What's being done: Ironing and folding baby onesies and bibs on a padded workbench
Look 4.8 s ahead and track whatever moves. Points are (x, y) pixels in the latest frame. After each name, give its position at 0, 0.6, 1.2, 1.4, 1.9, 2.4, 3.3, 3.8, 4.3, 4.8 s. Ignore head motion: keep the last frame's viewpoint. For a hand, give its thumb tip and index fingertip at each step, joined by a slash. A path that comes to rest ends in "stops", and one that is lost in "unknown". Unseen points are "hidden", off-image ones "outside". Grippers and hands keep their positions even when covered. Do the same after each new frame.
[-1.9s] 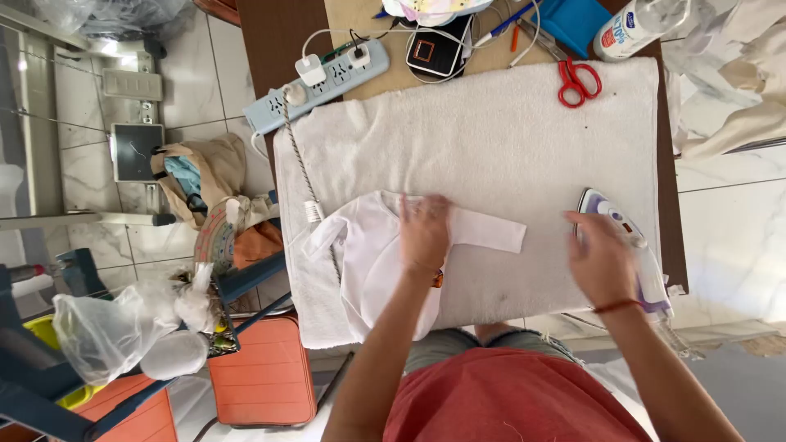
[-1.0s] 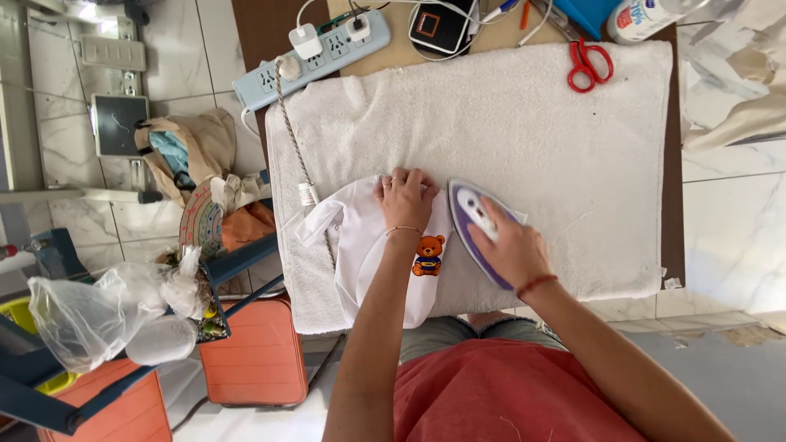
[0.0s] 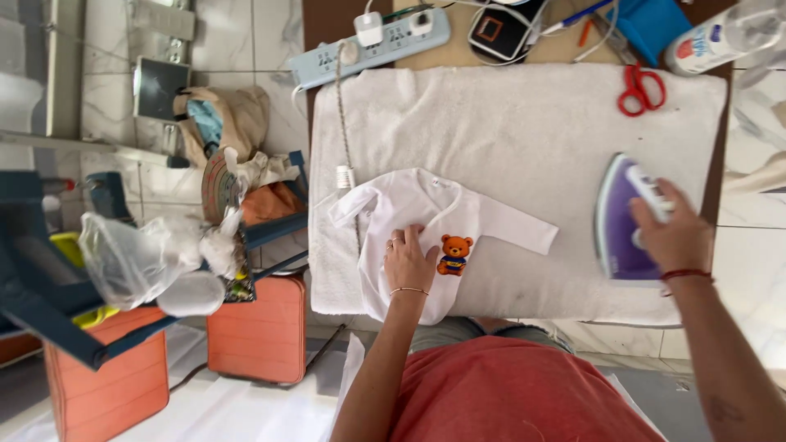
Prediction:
purple and white iron: (634, 223) (656, 213) (656, 213) (656, 213) (656, 213) (656, 213) (656, 213) (656, 213) (656, 213) (629, 209)
white onesie with teddy bear print: (421, 242) (416, 238) (409, 239) (413, 238) (413, 241) (421, 235) (464, 307) (494, 269) (496, 264) (496, 272)
left hand: (435, 250)/(419, 231) (392, 267)/(380, 258) (363, 215)/(366, 213) (378, 221)/(368, 216) (384, 231)/(380, 217) (396, 239)/(393, 230) (419, 260)/(413, 261) (450, 174)/(438, 170) (446, 178)/(433, 137) (438, 186)/(402, 152)
right hand: (637, 202)/(660, 182) (392, 243)/(380, 231) (376, 229)/(376, 226) (375, 229)/(377, 226) (384, 224)/(387, 221) (401, 234)/(404, 232) (492, 353)/(493, 342) (515, 223)/(503, 212) (513, 229)/(495, 223) (620, 195)/(638, 166)

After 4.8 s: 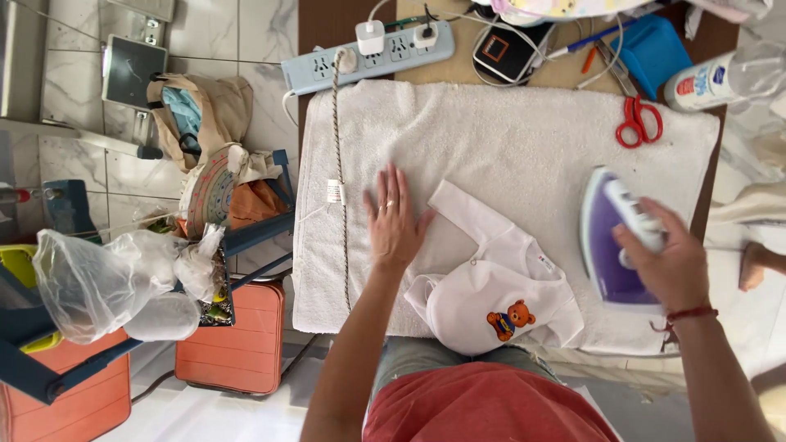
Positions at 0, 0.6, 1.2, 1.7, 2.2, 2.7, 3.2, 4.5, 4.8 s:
purple and white iron: (621, 239) (471, 202) (477, 205) (469, 205) (459, 193) (468, 181) (658, 250) (667, 251) (667, 251)
white onesie with teddy bear print: (494, 292) (494, 292) (494, 292) (494, 292) (494, 292) (494, 292) (493, 290) (478, 202) (478, 200)
left hand: (435, 209)/(399, 171) (380, 243)/(372, 213) (383, 241)/(373, 211) (379, 239)/(371, 210) (380, 239)/(372, 209) (383, 243)/(376, 216) (457, 203)/(441, 193) (426, 273)/(412, 269) (444, 283)/(437, 261)
right hand: (620, 233)/(639, 204) (456, 208)/(448, 175) (459, 212)/(455, 176) (455, 211)/(452, 176) (446, 195)/(441, 161) (456, 186)/(448, 154) (661, 245)/(700, 211) (440, 311)/(444, 282) (448, 285)/(451, 275)

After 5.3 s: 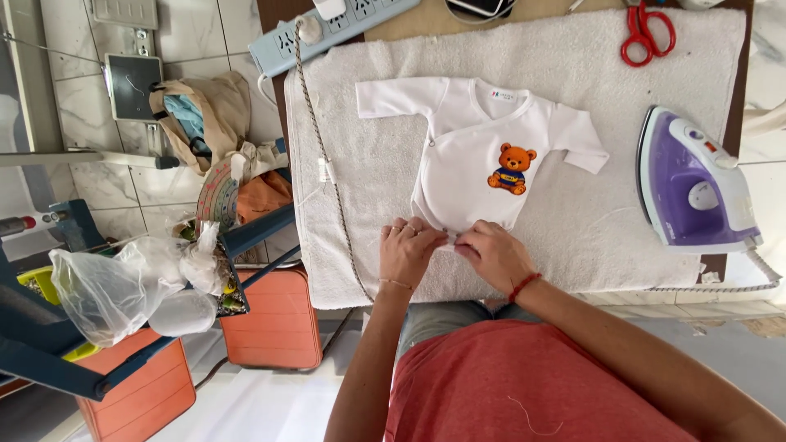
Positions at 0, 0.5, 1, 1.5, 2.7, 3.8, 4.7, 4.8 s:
white onesie with teddy bear print: (479, 160) (478, 159) (479, 159) (482, 159) (486, 160) (486, 164) (523, 203) (516, 209)
left hand: (447, 241)/(441, 238) (446, 235)/(438, 229) (451, 233)/(444, 232) (446, 237)/(438, 233) (440, 221)/(441, 222) (436, 222)/(424, 206) (417, 283)/(411, 278) (445, 294)/(442, 292)
right hand: (458, 250)/(461, 246) (458, 239)/(459, 229) (458, 243)/(461, 240) (457, 239)/(460, 233) (458, 241)/(467, 226) (560, 158)/(570, 134) (730, 200)/(727, 185) (681, 217)/(673, 208)

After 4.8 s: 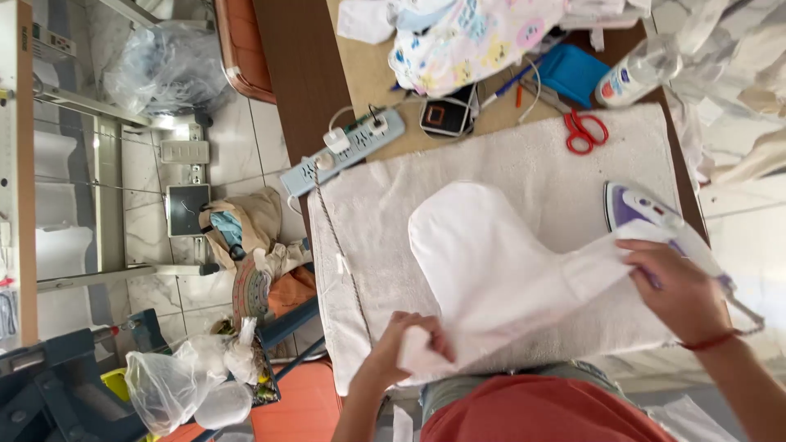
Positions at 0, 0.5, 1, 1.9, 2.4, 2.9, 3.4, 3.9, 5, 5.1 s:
white onesie with teddy bear print: (497, 276) (487, 264) (485, 262) (485, 264) (483, 260) (481, 265) (483, 266) (493, 280) (479, 271) (472, 262)
left hand: (444, 358)/(440, 356) (511, 338)/(505, 313) (500, 320)/(496, 298) (509, 311)/(495, 310) (517, 340)/(511, 302) (425, 261)/(398, 253) (450, 259)/(438, 244) (434, 273)/(446, 271) (461, 308)/(458, 313) (437, 290)/(441, 301)
right hand: (633, 268)/(623, 262) (522, 305)/(519, 288) (526, 298)/(525, 288) (544, 334)/(534, 327) (526, 329)/(507, 307) (487, 232)/(490, 207) (479, 232)/(481, 222) (513, 248)/(502, 249) (524, 286)/(524, 285) (515, 254)/(519, 265)

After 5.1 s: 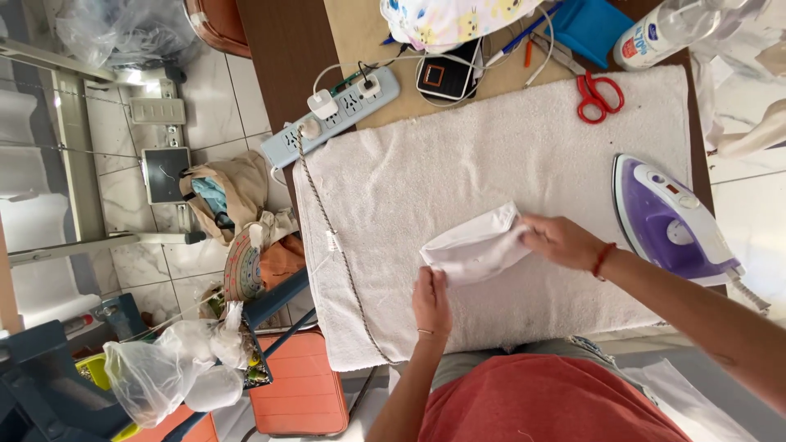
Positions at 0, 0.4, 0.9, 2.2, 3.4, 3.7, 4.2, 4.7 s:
white onesie with teddy bear print: (475, 247) (477, 244) (477, 243) outside outside stops
white onesie with blue pocket: outside outside outside outside outside outside outside (449, 303)
left hand: (436, 273)/(441, 284) (439, 250)/(430, 256) (437, 251)/(426, 249) (450, 240)/(451, 223) outside outside (308, 89)/(293, 106) (431, 337)/(409, 285)
right hand: (520, 238)/(524, 249) (505, 227)/(515, 221) (504, 214)/(520, 199) outside (497, 128)/(498, 98) (499, 125)/(498, 95) (489, 135)/(492, 128) (507, 353)/(507, 338)

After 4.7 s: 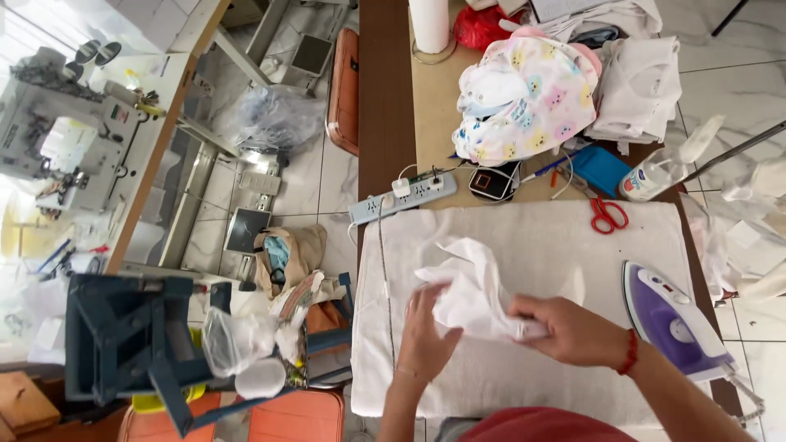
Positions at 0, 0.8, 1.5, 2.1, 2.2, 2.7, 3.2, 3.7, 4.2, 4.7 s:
purple and white iron: (673, 322) (673, 322) (673, 322) (673, 322) (673, 322) (677, 321) (657, 345) (540, 286) (559, 357) (560, 376)
white onesie with blue pocket: (476, 295) (523, 298) (517, 292) (518, 295) (518, 296) (513, 306) (513, 307) (513, 317) (517, 302) (517, 302)
left hand: (458, 330)/(450, 282) (438, 248)/(440, 232) (476, 340)/(475, 324) (482, 351)/(482, 356) (475, 355)/(472, 366) (493, 397)/(481, 412) (554, 381)/(555, 370) (560, 358)/(555, 359) (483, 400)/(479, 405) (419, 361)/(415, 371)
right hand: (515, 347)/(516, 334) (621, 250)/(622, 230) (559, 346)/(562, 330) (586, 346)/(600, 340) (593, 353)/(606, 346) (657, 319)/(691, 298) (615, 343)/(629, 315) (505, 300)/(503, 272) (529, 385)/(506, 358) (524, 402)/(502, 375)

